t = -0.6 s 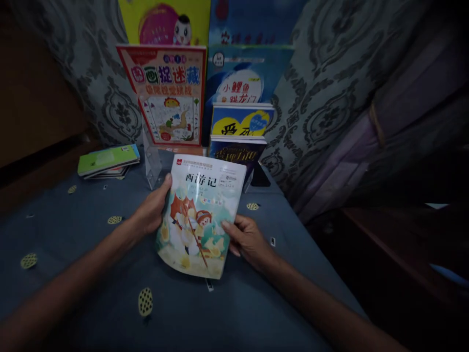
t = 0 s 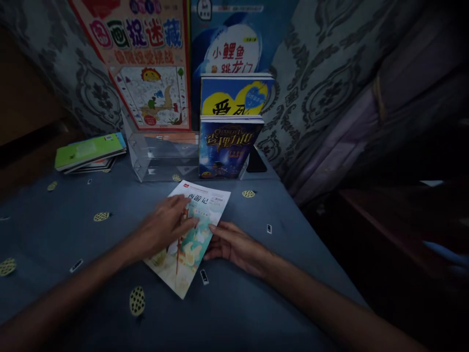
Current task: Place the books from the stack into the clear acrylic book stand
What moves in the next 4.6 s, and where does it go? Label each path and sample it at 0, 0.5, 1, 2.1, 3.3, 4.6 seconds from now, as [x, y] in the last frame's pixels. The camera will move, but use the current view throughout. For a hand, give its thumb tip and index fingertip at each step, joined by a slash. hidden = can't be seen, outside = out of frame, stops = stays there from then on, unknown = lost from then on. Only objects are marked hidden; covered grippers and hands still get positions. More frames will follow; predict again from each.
teal Journey to the West book: [188, 233] [184, 231] [184, 233] [193, 183] [207, 249] [205, 253]
left hand: [196, 220]/[193, 204] [209, 247]/[208, 215] [180, 203]/[180, 186] [150, 149]/[173, 151] [190, 289]/[206, 268] [224, 238]/[232, 208]
right hand: [205, 223]/[199, 228] [208, 227]/[202, 230] [203, 231]/[193, 228] [228, 193]/[211, 173] [182, 220]/[171, 205] [228, 197]/[216, 186]

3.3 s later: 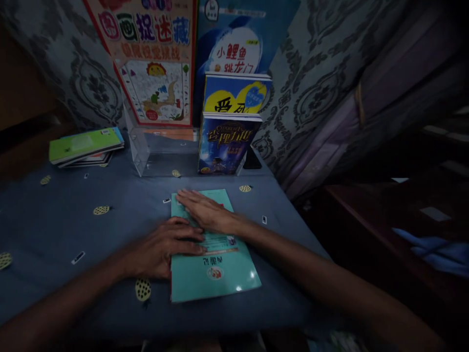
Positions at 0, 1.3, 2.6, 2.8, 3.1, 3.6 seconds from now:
left hand: [195, 275]/[209, 256] [225, 229]/[232, 202] [187, 212]/[196, 198] [185, 211]/[194, 197] unknown
right hand: [185, 213]/[173, 200] [228, 191]/[216, 181] [213, 207]/[205, 194] [189, 234]/[182, 213] [174, 303]/[157, 273] [219, 306]/[204, 260]

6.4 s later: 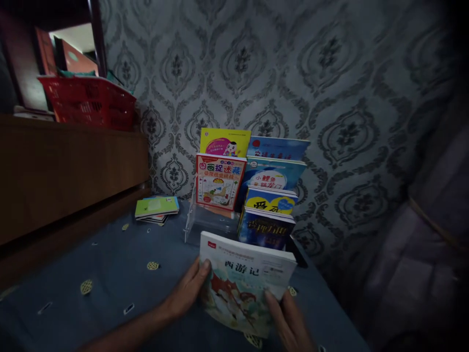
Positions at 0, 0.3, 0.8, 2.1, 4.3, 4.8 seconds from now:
teal Journey to the West book: [242, 286] [224, 269] [214, 211] [219, 172] [216, 182] [215, 181]
left hand: [207, 259]/[218, 257] [199, 246]/[203, 242] [198, 192]/[201, 194] [202, 165]/[200, 172] [203, 165]/[204, 167] [203, 166]/[203, 167]
right hand: [259, 301]/[259, 274] [247, 279]/[248, 262] [233, 210]/[231, 207] [244, 164]/[244, 148] [225, 200]/[230, 190] unknown

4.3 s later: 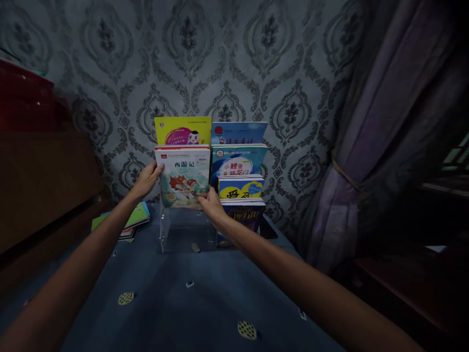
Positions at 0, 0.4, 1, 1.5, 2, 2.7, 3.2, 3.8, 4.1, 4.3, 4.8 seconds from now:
thin lime green book: [126, 218] [126, 218] [126, 218] [126, 218] [126, 218] [119, 221] [111, 228] [110, 262] [113, 286] [123, 296] [199, 305]
left hand: [164, 164]/[167, 164] [164, 164]/[165, 165] [208, 155]/[206, 143] [209, 156]/[205, 144] [209, 157]/[209, 144] [137, 221]/[130, 209] [128, 230]/[125, 223] [116, 275]/[124, 271] [119, 301]/[128, 297] [127, 323]/[142, 309] [219, 339]/[227, 313]

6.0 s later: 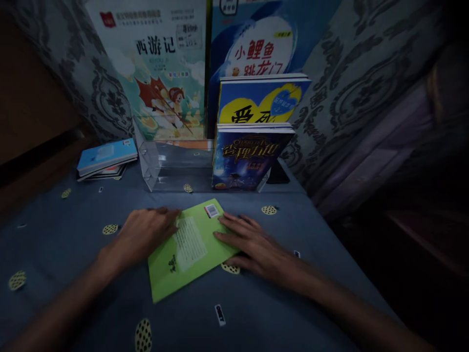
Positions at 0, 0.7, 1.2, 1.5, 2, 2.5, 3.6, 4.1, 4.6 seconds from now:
thin lime green book: [190, 247] [208, 243] [206, 245] [205, 247] [204, 247] [204, 243] stops
left hand: [172, 225]/[177, 216] [185, 218]/[187, 212] [214, 212]/[222, 206] [224, 210]/[235, 203] [225, 209]/[235, 207] [233, 232]/[244, 229] [204, 313]/[235, 302] [172, 246]/[191, 237] [181, 213]/[192, 206]
right hand: [226, 261]/[213, 235] [229, 222]/[220, 212] [225, 227]/[221, 213] [226, 227]/[223, 214] [235, 217]/[226, 209] [240, 216]/[227, 199] [227, 227]/[222, 209] [227, 227]/[221, 209] [208, 227]/[200, 209]

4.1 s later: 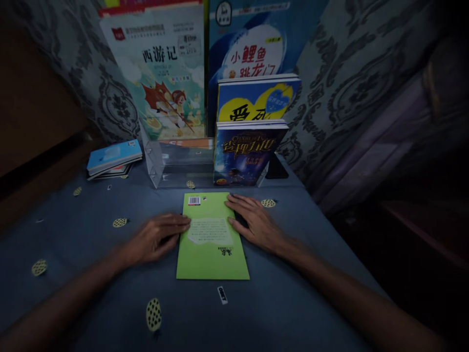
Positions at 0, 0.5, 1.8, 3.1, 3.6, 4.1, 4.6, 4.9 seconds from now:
left hand: [178, 236]/[195, 227] [185, 207]/[195, 201] [191, 217]/[201, 205] [190, 212]/[199, 202] stops
right hand: [229, 219]/[223, 202] [211, 218]/[203, 203] [218, 209]/[211, 196] [187, 264]/[174, 245] [217, 305]/[201, 264] [219, 215]/[213, 200] [221, 206]/[214, 195] [228, 202]/[219, 190]

